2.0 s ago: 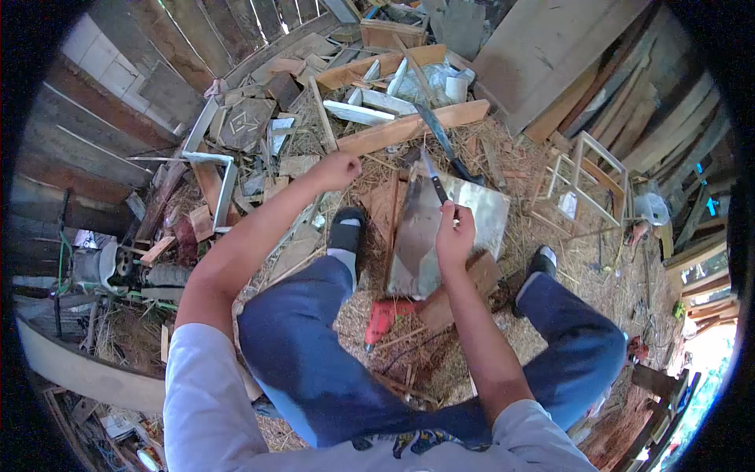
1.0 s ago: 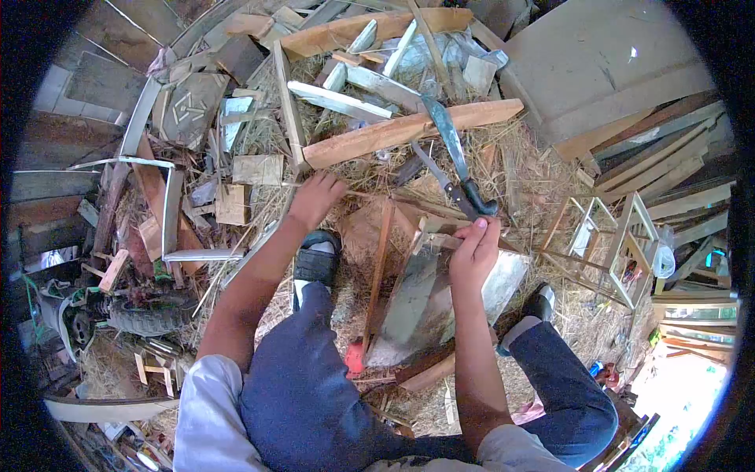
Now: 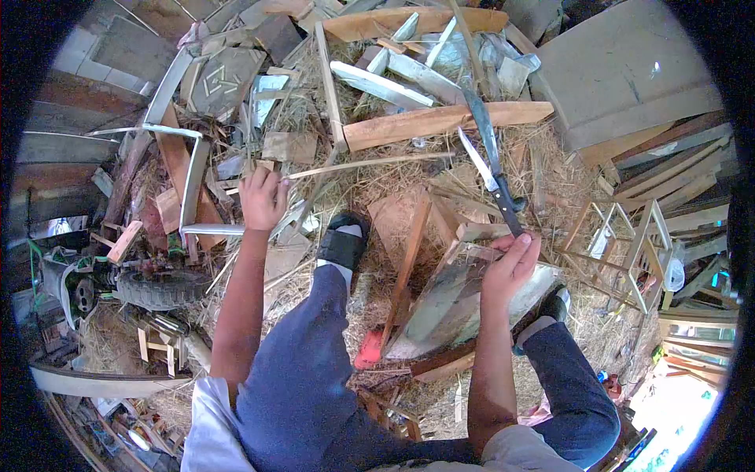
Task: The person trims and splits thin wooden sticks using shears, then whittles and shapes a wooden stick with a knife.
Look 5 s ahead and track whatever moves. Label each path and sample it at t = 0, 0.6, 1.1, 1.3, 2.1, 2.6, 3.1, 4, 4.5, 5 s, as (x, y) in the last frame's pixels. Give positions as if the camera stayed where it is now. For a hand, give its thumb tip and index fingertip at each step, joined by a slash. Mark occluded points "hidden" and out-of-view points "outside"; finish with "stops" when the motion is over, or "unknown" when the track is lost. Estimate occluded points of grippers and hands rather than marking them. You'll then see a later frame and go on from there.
small black-handled knife: (493, 185) (524, 180) (622, 274) (634, 359) hidden outside outside (577, 468) (581, 456) (607, 438)
thin pale wooden stick: (348, 165) (339, 175) (502, 382) hidden hidden hidden hidden outside outside outside
left hand: (286, 180)/(280, 179) (269, 197)/(263, 194) (346, 238)/(334, 231) (378, 397)/(369, 418) unknown
right hand: (526, 235)/(513, 236) (547, 235)/(534, 229) (613, 325)/(611, 319) (619, 383)/(624, 370) outside outside outside outside/(567, 459) (550, 466)/(570, 453) (568, 454)/(582, 440)

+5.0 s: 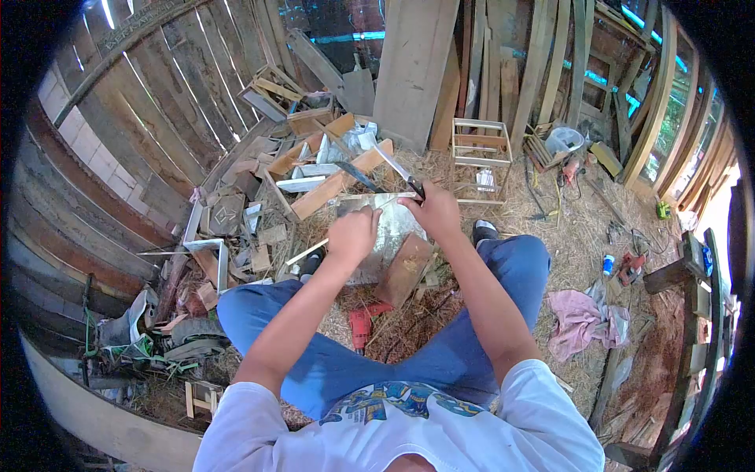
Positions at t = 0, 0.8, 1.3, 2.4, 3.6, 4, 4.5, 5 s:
small black-handled knife: (401, 171) (421, 185) (413, 207) (419, 183) (409, 220) (472, 176) (441, 192) (438, 185)
thin pale wooden stick: (380, 206) (377, 197) (371, 238) (374, 217) (322, 257) (321, 236) (355, 202) (366, 179)
left hand: (379, 214)/(366, 222) (365, 214)/(368, 230) (359, 237)/(346, 249) (368, 220)/(358, 220) (344, 279)/(337, 270) (332, 217)/(336, 223) (335, 177)/(346, 171) (344, 149)/(345, 151)
right hand: (402, 200)/(424, 198) (392, 201)/(415, 206) (403, 234)/(417, 225) (410, 213)/(427, 209) (391, 240)/(407, 233) (449, 183)/(451, 190) (432, 199)/(426, 207) (423, 203)/(421, 215)

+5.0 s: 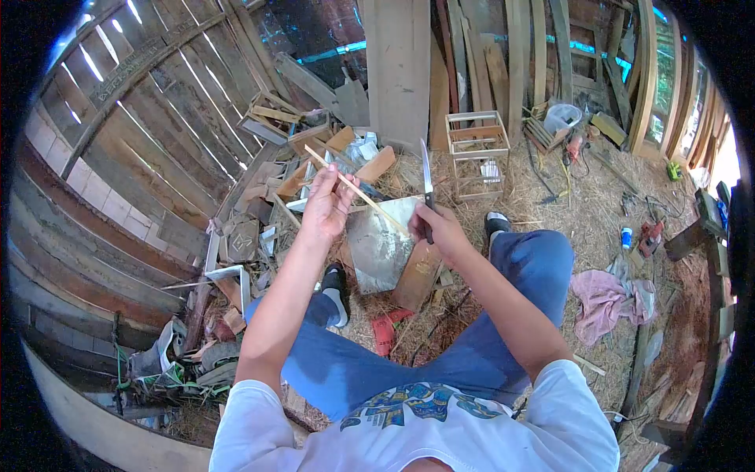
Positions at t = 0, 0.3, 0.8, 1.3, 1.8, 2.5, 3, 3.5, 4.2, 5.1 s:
small black-handled knife: (427, 186) (426, 183) (415, 190) (484, 137) (478, 142) (475, 152) (475, 153) (407, 132) (412, 200) (470, 231)
thin pale wooden stick: (357, 191) (358, 185) (361, 189) (470, 98) (465, 121) (460, 130) (460, 129) (382, 124) (335, 178) (364, 206)
left hand: (331, 167)/(334, 168) (334, 162)/(334, 166) (331, 161)/(331, 168) (370, 160)/(398, 175) (404, 149)/(428, 165) (404, 139)/(427, 153) (400, 139)/(423, 152) (365, 146)/(374, 148) (342, 178)/(346, 181) (366, 212)/(365, 208)
right hand: (415, 206)/(415, 218) (415, 210)/(412, 220) (406, 223)/(409, 229) (469, 152)/(473, 166) (472, 146)/(474, 151) (466, 155)/(472, 160) (467, 156)/(472, 161) (411, 147)/(414, 154) (408, 205)/(407, 209) (474, 236)/(475, 227)

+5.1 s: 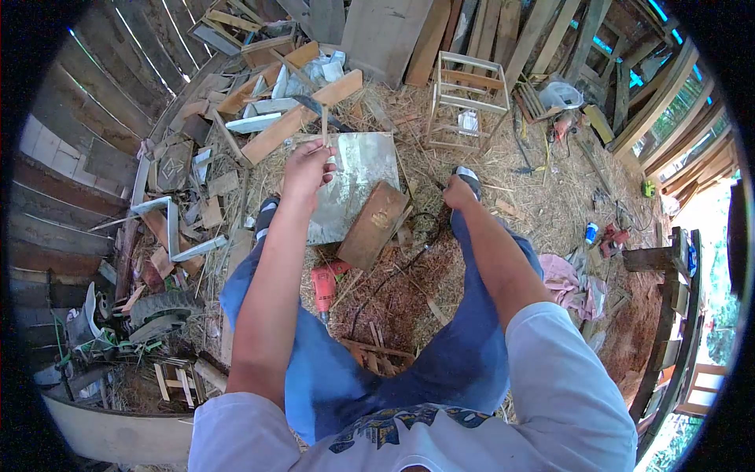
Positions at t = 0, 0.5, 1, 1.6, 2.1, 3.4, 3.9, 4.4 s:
small black-handled knife: (439, 185) hidden hidden hidden hidden (426, 201) stops
black-handled machete: (323, 113) (323, 113) (323, 113) (322, 110) (321, 111) (340, 70) (468, 137) (441, 158)
thin pale wooden stick: (324, 139) (239, 120) (270, 127) (292, 96) (292, 90) (328, 128) (378, 183) (383, 201)
left hand: (327, 148)/(325, 143) (248, 132)/(245, 140) (260, 119)/(262, 126) (291, 93)/(291, 94) (293, 85)/(293, 88) (335, 126)/(324, 125) (388, 196)/(374, 195) (390, 209)/(379, 206)
right hand: (444, 193)/(447, 183) (397, 169)/(401, 172) (344, 116)/(348, 118) (348, 138)/(351, 137) (346, 136)/(341, 135) (360, 96)/(370, 88) (478, 185)/(476, 190) (455, 208)/(448, 215)

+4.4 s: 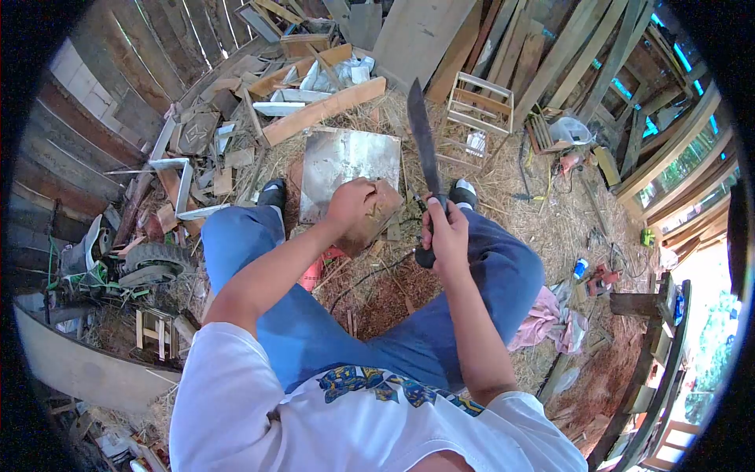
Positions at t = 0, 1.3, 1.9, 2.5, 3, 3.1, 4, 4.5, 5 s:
black-handled machete: (427, 156) (389, 168) (389, 166) (401, 167) (402, 167) (403, 167) (410, 166) (393, 165) (381, 169)
thin pale wooden stick: (376, 191) (382, 192) (366, 194) (342, 195) (335, 179) (339, 179) (370, 180) (376, 185) (378, 187)
left hand: (380, 198)/(372, 195) (385, 198)/(370, 200) (382, 193)/(366, 188) (328, 149)/(339, 156) (329, 142)/(335, 146) (336, 144)/(341, 146) (374, 185)/(367, 181) (380, 191)/(374, 188) (382, 194)/(378, 191)
right hand: (433, 201)/(427, 207) (398, 214)/(402, 230) (398, 213)/(400, 227) (407, 208)/(400, 221) (406, 207)/(400, 221) (407, 206)/(401, 220) (409, 206)/(409, 220) (404, 210)/(402, 220) (395, 214)/(400, 226)

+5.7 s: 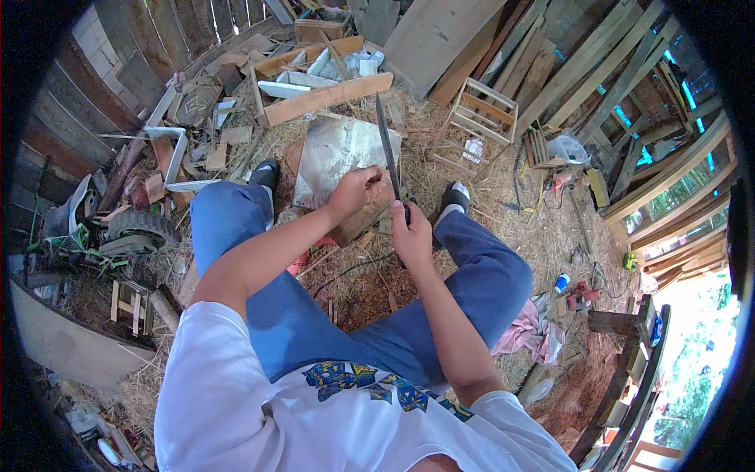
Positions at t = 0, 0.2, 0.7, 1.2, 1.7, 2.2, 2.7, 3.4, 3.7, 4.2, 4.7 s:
right hand: (396, 202)/(400, 217) (395, 203)/(398, 217) (394, 204)/(399, 218) (385, 209)/(396, 213) (393, 205)/(394, 213) (389, 206)/(396, 217) (387, 207)/(395, 213) (392, 206)/(396, 222) (394, 209)/(398, 227) stops

